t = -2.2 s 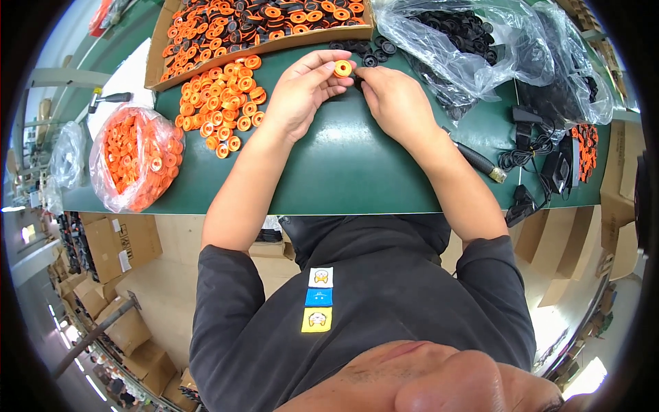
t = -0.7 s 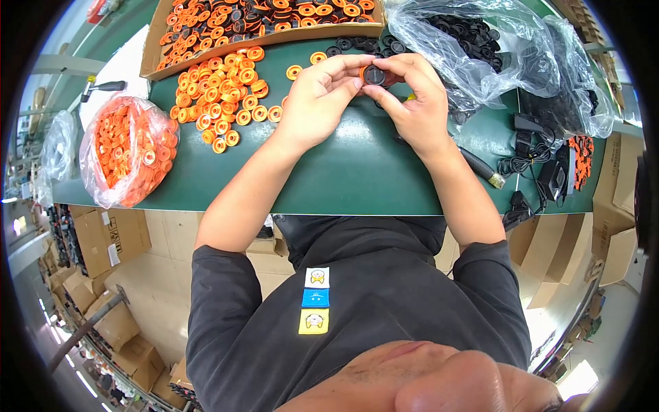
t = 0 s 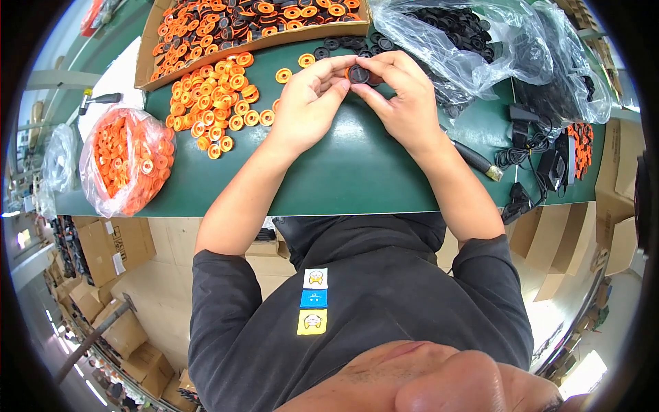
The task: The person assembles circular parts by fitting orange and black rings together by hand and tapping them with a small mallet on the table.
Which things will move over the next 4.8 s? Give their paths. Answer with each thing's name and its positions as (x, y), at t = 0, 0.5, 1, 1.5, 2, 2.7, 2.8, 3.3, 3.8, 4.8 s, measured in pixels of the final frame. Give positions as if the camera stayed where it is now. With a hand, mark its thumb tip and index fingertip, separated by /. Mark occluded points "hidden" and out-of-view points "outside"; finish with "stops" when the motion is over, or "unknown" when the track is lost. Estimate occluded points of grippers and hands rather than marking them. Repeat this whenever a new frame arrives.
small mallet with yellow and black head: (458, 149) (458, 149) (458, 149) (458, 149) (458, 149) (431, 134) (432, 135) (405, 140) (388, 143) (405, 144)
orange plastic ring: (352, 74) (352, 75) (351, 68) (354, 70) (356, 73) (372, 128) stops
black plastic ring: (358, 74) (358, 77) (351, 73) (354, 74) (356, 75) (372, 127) stops
left hand: (349, 82)/(356, 60) (349, 85)/(355, 60) (346, 77)/(348, 58) (345, 81)/(349, 65) (347, 79)/(350, 68) (369, 115)/(368, 109) (358, 93)/(358, 89) (342, 80)/(339, 74) (340, 77)/(336, 70) (338, 76)/(332, 71)
right hand: (357, 90)/(359, 63) (356, 91)/(361, 66) (353, 86)/(357, 60) (356, 85)/(352, 71) (358, 82)/(353, 72) (440, 147)/(448, 136) (444, 148)/(451, 141) (426, 156)/(432, 151) (413, 159)/(416, 148) (424, 161)/(427, 154)

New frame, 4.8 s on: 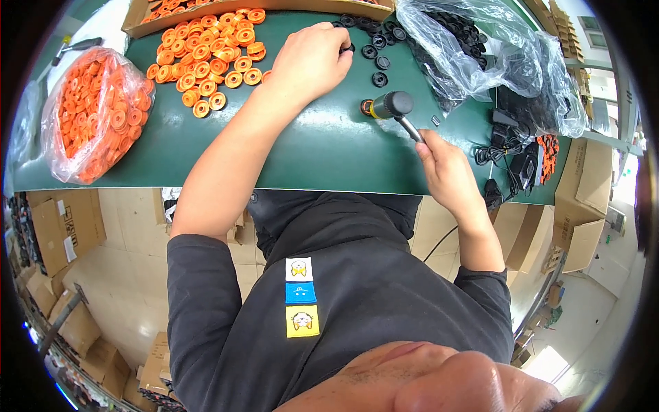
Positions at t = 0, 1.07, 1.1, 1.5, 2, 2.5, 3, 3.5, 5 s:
small mallet with yellow and black head: (409, 127) (434, 122) (433, 120) (452, 133) stops
orange plastic ring: (368, 107) (385, 93) (388, 89) (383, 68) (388, 78) (389, 81) (387, 91) (391, 90) hidden
black plastic ring: (368, 105) (385, 92) (388, 87) (383, 65) (388, 75) (388, 77) (386, 88) (390, 86) hidden
orange plastic ring: (322, 29) (322, 29) (322, 29) (322, 29) (322, 29) (322, 29) (322, 29) (322, 29) (359, 51)
left hand: (347, 53)/(341, 47) (372, 110)/(377, 95) (375, 106)/(382, 90) (383, 82)/(385, 68) (378, 80)/(391, 64) (378, 83)/(402, 53) (382, 90)/(411, 60) (387, 92)/(411, 63) (360, 49)/(363, 43)
right hand: (420, 146)/(421, 140) (443, 135)/(449, 128) (439, 133)/(446, 124) (387, 83)/(391, 61) (386, 85)/(391, 63) (388, 86)/(397, 71) (383, 94)/(391, 71) (379, 98)/(380, 60) (378, 82)/(374, 71)

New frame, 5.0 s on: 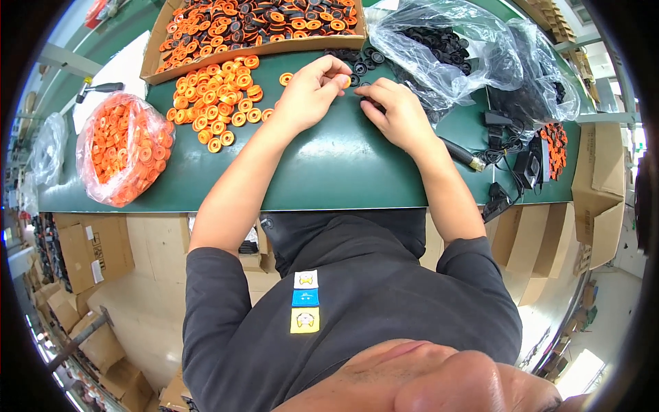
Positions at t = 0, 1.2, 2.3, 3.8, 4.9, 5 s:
orange plastic ring: (343, 79) (365, 99) (366, 101) (365, 104) (367, 93) (368, 91)
left hand: (344, 77)/(347, 71) (363, 107)/(368, 91) (360, 110)/(364, 94) (355, 110)/(360, 96) (360, 100)/(361, 90) (362, 101)/(363, 89)
right hand: (365, 105)/(360, 95) (375, 110)/(372, 85) (373, 112)/(374, 89) (368, 118)/(370, 96) (368, 108)/(368, 88) (370, 105)/(367, 88)

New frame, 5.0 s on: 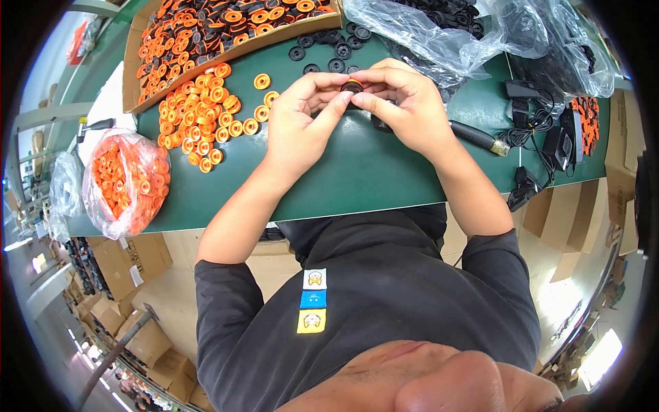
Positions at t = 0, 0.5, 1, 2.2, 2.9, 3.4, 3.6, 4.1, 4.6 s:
small mallet with yellow and black head: (453, 129) (453, 129) (453, 129) (388, 123) (371, 138) (397, 129) (389, 128) (425, 108) (414, 122)
orange plastic ring: (352, 83) (354, 93) (354, 95) hidden hidden (354, 118) (354, 118) (355, 117) (356, 108)
black plastic ring: (352, 88) (354, 96) (353, 94) hidden hidden (353, 116) (353, 116) (355, 115) (355, 104)
left hand: (347, 97)/(348, 81) (349, 101)/(350, 88) (349, 91)/(350, 80) (337, 72)/(340, 63) (331, 68)/(333, 57) (333, 71)/(333, 58) (328, 68)/(329, 56) (356, 129)/(356, 103) (347, 116)/(364, 99)
right hand: (358, 99)/(353, 78) (356, 104)/(352, 90) (372, 78)/(355, 85) (420, 139)/(427, 131) (406, 152)/(398, 129) (419, 147)/(416, 127) (416, 140)/(412, 122) (439, 122)/(439, 105) (405, 106)/(407, 87)

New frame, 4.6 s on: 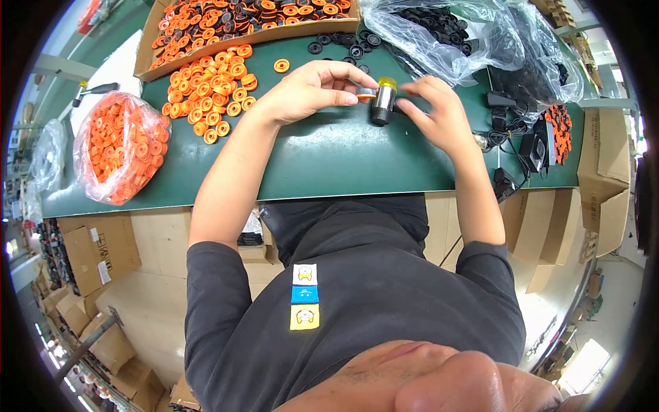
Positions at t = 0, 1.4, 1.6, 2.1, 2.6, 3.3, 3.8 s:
small mallet with yellow and black head: (414, 111) (447, 123) stops
orange plastic ring: (281, 66) (350, 61) (353, 59) (355, 61) (357, 63) stops
black plastic ring: (364, 69) (360, 51) (360, 56) (365, 63) (364, 66) (360, 71) (359, 70)
left hand: (357, 102)/(372, 90) (348, 61)/(347, 54) (353, 68)/(354, 52) (353, 72)/(355, 55) (354, 72)/(363, 56) (348, 74)/(359, 59) (346, 73)/(357, 60)
right hand: (403, 103)/(406, 88) (362, 61)/(360, 47) (359, 70)/(359, 55) (362, 76)/(363, 51) (359, 79)/(363, 55) (356, 85)/(361, 60) (355, 83)/(363, 60)

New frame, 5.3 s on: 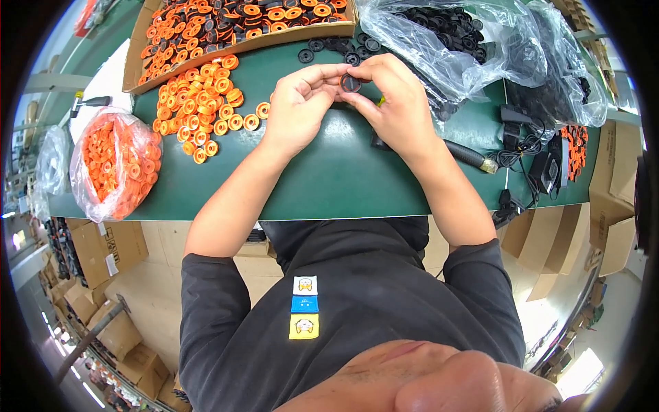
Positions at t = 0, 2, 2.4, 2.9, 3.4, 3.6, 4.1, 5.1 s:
small mallet with yellow and black head: (448, 148) (448, 148) (448, 148) (417, 138) (386, 144) (384, 139) (393, 146) (411, 128)
orange plastic ring: (345, 82) (350, 83) (355, 121) (355, 129) stops
black plastic ring: (350, 82) (350, 82) (355, 120) (355, 127) stops
left hand: (336, 86)/(350, 69) (345, 78)/(345, 70) (355, 123)/(354, 114) (340, 82)/(339, 79) (339, 82)/(337, 77) (337, 83)/(335, 78) (334, 81)/(332, 77) (344, 123)/(348, 103)
right hand: (348, 98)/(356, 74) (367, 67)/(348, 76) (405, 91)/(405, 85) (438, 151)/(444, 142) (416, 156)/(423, 153) (413, 154)/(422, 156) (414, 164)/(421, 165) (427, 144)/(433, 146)

